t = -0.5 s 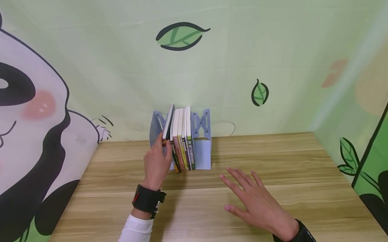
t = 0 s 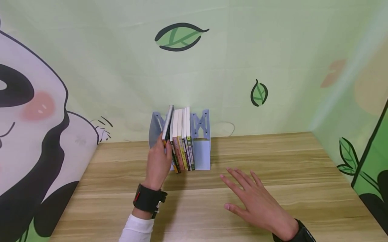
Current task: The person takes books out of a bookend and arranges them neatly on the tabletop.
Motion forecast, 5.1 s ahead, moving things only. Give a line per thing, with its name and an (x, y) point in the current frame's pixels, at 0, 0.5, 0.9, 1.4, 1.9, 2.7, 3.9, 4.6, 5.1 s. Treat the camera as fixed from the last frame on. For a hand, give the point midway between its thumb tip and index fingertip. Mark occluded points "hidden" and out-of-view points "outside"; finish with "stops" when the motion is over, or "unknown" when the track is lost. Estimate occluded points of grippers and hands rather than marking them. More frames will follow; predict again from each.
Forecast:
blue geography book with Big Ben cover: (169, 133) (168, 134) (168, 134) (166, 135) (164, 134) (161, 129) (152, 120) (154, 116) (179, 136)
left hand: (167, 135) (168, 136) (167, 138) (165, 138) (163, 136) (156, 129) (142, 126) (131, 133) (145, 138)

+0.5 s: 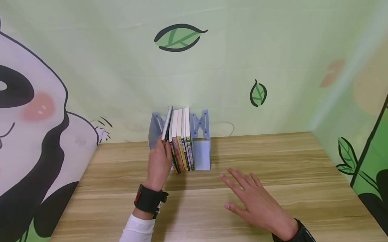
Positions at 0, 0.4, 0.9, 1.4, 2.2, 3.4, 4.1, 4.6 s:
blue geography book with Big Ben cover: (168, 134) (167, 134) (165, 135) (164, 134) (161, 129) (152, 120) (154, 116) (179, 135)
left hand: (167, 137) (167, 138) (165, 138) (162, 136) (156, 129) (141, 126) (131, 133) (145, 138)

